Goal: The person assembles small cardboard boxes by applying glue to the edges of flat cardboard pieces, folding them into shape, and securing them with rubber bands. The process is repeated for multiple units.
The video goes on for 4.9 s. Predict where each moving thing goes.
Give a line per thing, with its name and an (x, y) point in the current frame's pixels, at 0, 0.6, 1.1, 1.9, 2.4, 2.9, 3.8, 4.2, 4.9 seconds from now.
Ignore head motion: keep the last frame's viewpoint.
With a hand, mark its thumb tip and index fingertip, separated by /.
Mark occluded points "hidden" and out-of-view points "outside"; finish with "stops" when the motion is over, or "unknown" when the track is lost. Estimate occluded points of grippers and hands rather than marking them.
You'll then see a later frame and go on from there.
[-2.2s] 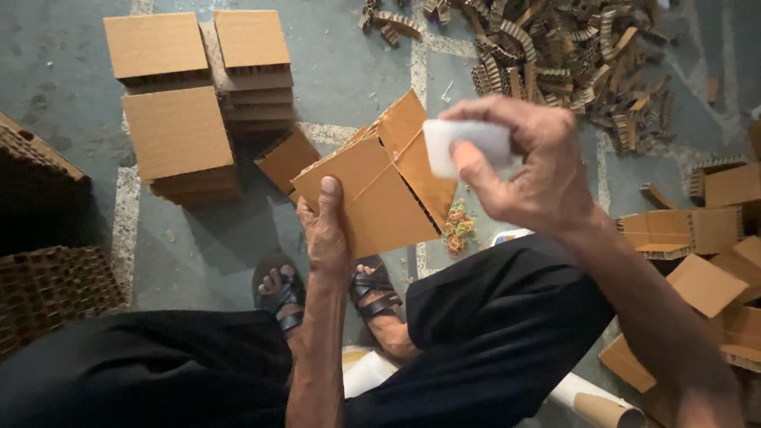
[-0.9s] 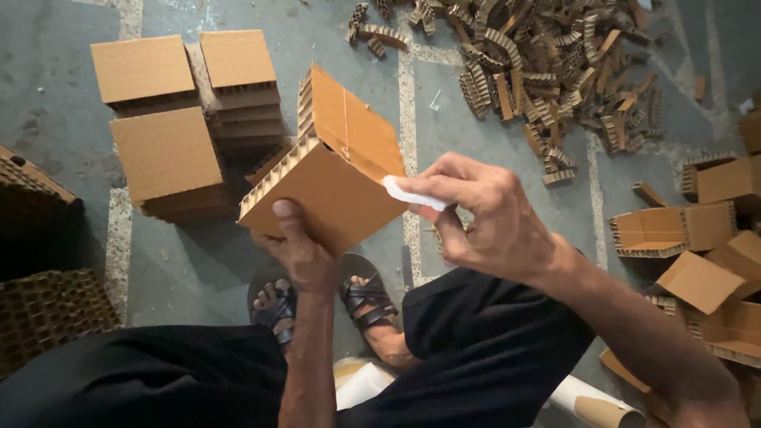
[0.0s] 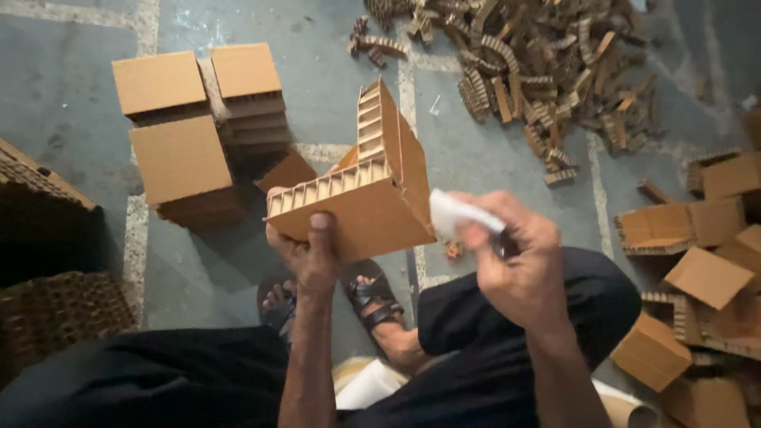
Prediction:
folded honeycomb cardboard corner piece: (363, 190) (384, 195) (376, 194) (354, 193) (378, 196) (374, 194) (393, 207) (399, 212) (378, 190)
white foam pad: (461, 213) (451, 199) (449, 216) (427, 245) (447, 223) (448, 236) (481, 218) (477, 227) (505, 211)
left hand: (320, 213)/(294, 194) (348, 222)/(339, 202) (342, 221)/(330, 201) (307, 230)/(294, 203) (333, 226)/(316, 202) (329, 226)/(312, 202) (368, 232)/(348, 215) (364, 230)/(348, 214) (318, 223)/(306, 194)
right hand: (458, 221)/(445, 197) (452, 213)/(447, 180) (453, 225)/(435, 190) (447, 251)/(418, 216) (452, 236)/(439, 205) (460, 247)/(442, 215) (476, 219)/(469, 199) (475, 232)/(464, 206) (495, 219)/(488, 203)

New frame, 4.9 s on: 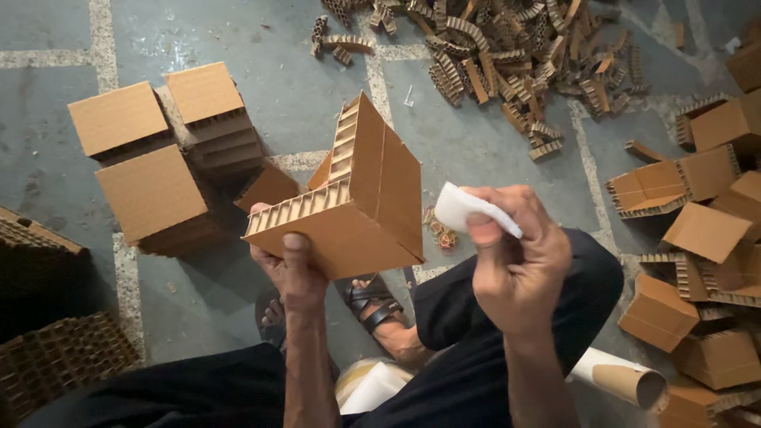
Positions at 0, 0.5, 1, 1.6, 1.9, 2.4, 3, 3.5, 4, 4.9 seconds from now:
folded honeycomb cardboard corner piece: (351, 200) (343, 198) (355, 203) (351, 203) (342, 200) (340, 205) (328, 185) (328, 175) hidden hidden
white foam pad: (470, 209) (422, 256) (426, 243) (429, 255) (430, 256) (476, 239) hidden hidden (672, 200) (381, 207)
foldable three-panel honeycomb cardboard piece: (279, 188) (279, 188) (279, 188) (279, 188) (279, 188) (279, 188) (279, 188) (279, 188) (279, 188) (304, 199)
left hand: (292, 241)/(280, 213) (290, 243)/(284, 221) (313, 240)/(303, 225) (309, 234)/(302, 219) (288, 240)/(283, 218) (259, 250)/(280, 218) (253, 224)/(280, 194) (304, 206)/(294, 186) (220, 202)/(197, 201) (321, 242)/(306, 242)
right hand: (462, 217)/(452, 202) (446, 270)/(412, 237) (446, 261)/(418, 223) (438, 260)/(418, 228) (444, 265)/(422, 237) (477, 248)/(494, 215) (408, 290)/(414, 289) (351, 228)/(366, 221) (684, 164)/(666, 135) (364, 192)/(381, 182)

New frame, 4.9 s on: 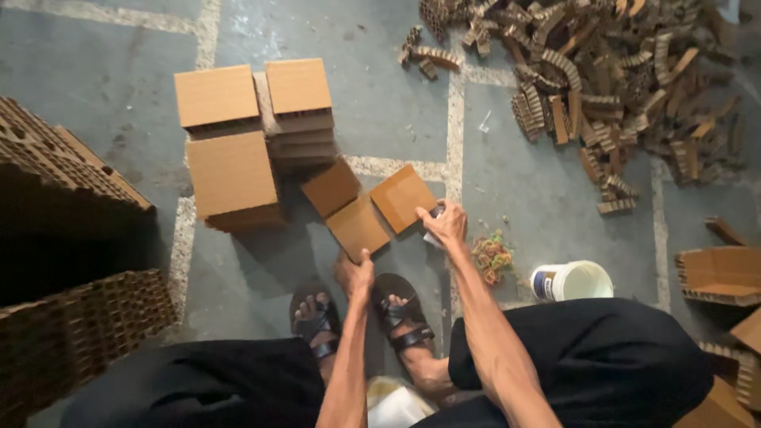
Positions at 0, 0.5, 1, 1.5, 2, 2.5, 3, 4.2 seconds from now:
foldable three-panel honeycomb cardboard piece: (366, 209) (376, 208) (389, 204) (384, 209) (384, 217) (393, 222) (391, 229) (400, 227)
left hand: (366, 249)/(350, 245) (367, 254)/(335, 245) (379, 186)/(370, 148) (369, 176)/(369, 163) (362, 202)/(369, 190) (373, 213)/(391, 194) (376, 223)/(383, 197) (402, 215)/(393, 196)
right hand: (419, 209)/(438, 203) (407, 236)/(417, 234) (404, 235)/(414, 230) (404, 238)/(417, 232) (407, 241)/(416, 235) (405, 234)/(412, 232) (404, 244)/(412, 233) (406, 225)/(410, 224)

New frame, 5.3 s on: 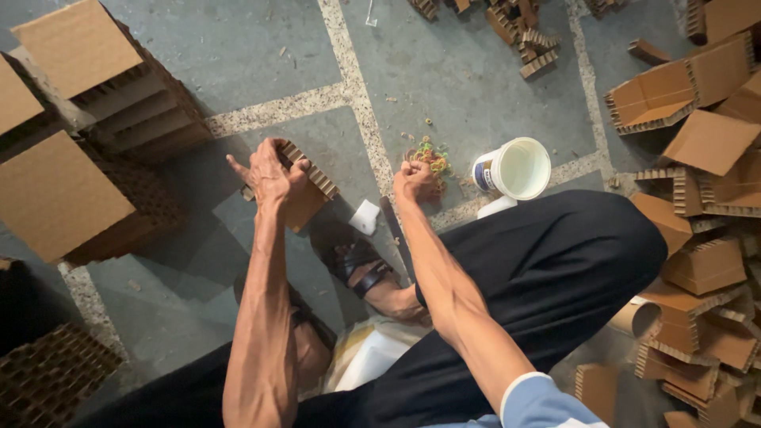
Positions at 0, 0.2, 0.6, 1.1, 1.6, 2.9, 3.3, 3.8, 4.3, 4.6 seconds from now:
foldable three-panel honeycomb cardboard piece: (302, 184) (304, 184) (300, 185) (293, 190) (293, 190) (299, 194) (299, 185) (297, 186) (284, 193) (283, 194)
thin rubber band: hidden (426, 169) (400, 144) (295, 159) (296, 161) hidden hidden hidden (295, 202) (299, 206)
left hand: (310, 164)/(287, 146) (310, 165)/(289, 148) (307, 161)/(282, 144) (291, 154)/(281, 143) (291, 155)/(278, 147) (297, 156)/(291, 153) (299, 158)/(285, 147) (286, 164)/(269, 144) (233, 187)/(221, 171) (241, 187)/(237, 177)
right hand: (405, 162)/(411, 164) (410, 162)/(410, 161) (387, 143)/(387, 143) (297, 156)/(298, 158) (303, 158)/(302, 164) (300, 154)/(284, 126) (290, 168)/(289, 137) (295, 166)/(294, 139) (285, 193)/(291, 146) (286, 192)/(291, 148)

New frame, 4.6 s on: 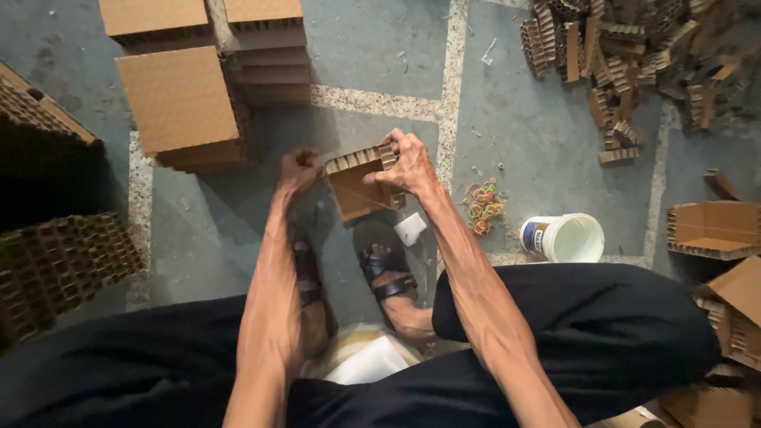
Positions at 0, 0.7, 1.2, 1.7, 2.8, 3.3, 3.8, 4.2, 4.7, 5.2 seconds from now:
white foam pad: (410, 228) (410, 228) (410, 228) (407, 221) (500, 169) (469, 208) (474, 240) (461, 240) (475, 223) (474, 252)
foldable three-panel honeycomb cardboard piece: (363, 182) (358, 181) (358, 185) (358, 184) (399, 191) (414, 229) (406, 221) (394, 213) (398, 204) (400, 216)
thin rubber band: (366, 199) hidden hidden hidden (407, 177) (413, 218) (415, 231) (407, 238) (412, 231) (439, 192)
left hand: (320, 163)/(319, 153) (364, 179)/(358, 185) (395, 183)/(379, 192) (392, 185)/(379, 192) (369, 179)/(365, 169) (389, 200)/(390, 198) (391, 207)/(379, 206) (380, 215)/(363, 212) (376, 215)/(353, 211) (381, 238)/(354, 225)
right hand: (367, 181)/(386, 144) (371, 173)/(409, 129) (392, 184)/(402, 171) (387, 210)/(401, 204) (497, 170)/(502, 151) (468, 216)/(455, 193) (473, 235)/(466, 215) (456, 228)/(448, 210) (483, 219)/(475, 201) (474, 253)/(471, 232)

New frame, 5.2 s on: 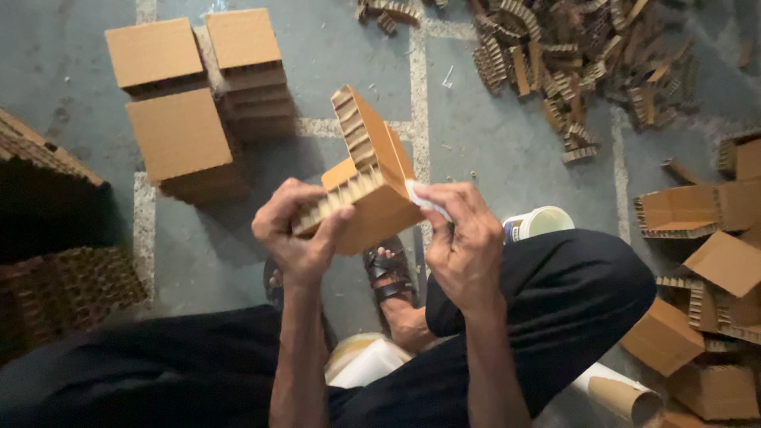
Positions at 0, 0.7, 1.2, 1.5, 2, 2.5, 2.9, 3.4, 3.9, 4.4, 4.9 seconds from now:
white foam pad: (426, 199) (457, 200) (455, 203) (460, 215) (458, 206) (460, 207) (482, 187) (468, 210) (465, 200) (458, 214) (466, 214)
foldable three-panel honeycomb cardboard piece: (366, 184) (395, 182) (395, 186) (388, 185) (404, 216) (407, 230) (421, 230) (419, 218) (415, 205) (409, 199) (398, 190)
thin rubber band: (396, 160) (424, 159) (424, 162) (421, 173) (400, 225) (415, 235) (432, 242) (432, 241) (433, 233) (434, 181) (423, 200)
left hand: (352, 204)/(328, 196) (381, 210)/(355, 201) (378, 211)/(356, 203) (365, 205)/(347, 198) (366, 194)/(369, 191) (399, 216)/(393, 193) (410, 221)/(404, 197) (410, 221)/(397, 196) (408, 220)/(388, 196) (399, 216)/(380, 193) (378, 203)/(359, 182)
right hand: (430, 206)/(422, 184) (455, 205)/(448, 192) (455, 205)/(450, 193) (466, 214)/(459, 203) (470, 217)/(462, 194) (469, 217)/(452, 192) (486, 198)/(478, 170) (469, 214)/(460, 186) (465, 206)/(459, 184) (469, 225)/(453, 193) (467, 218)/(460, 194)

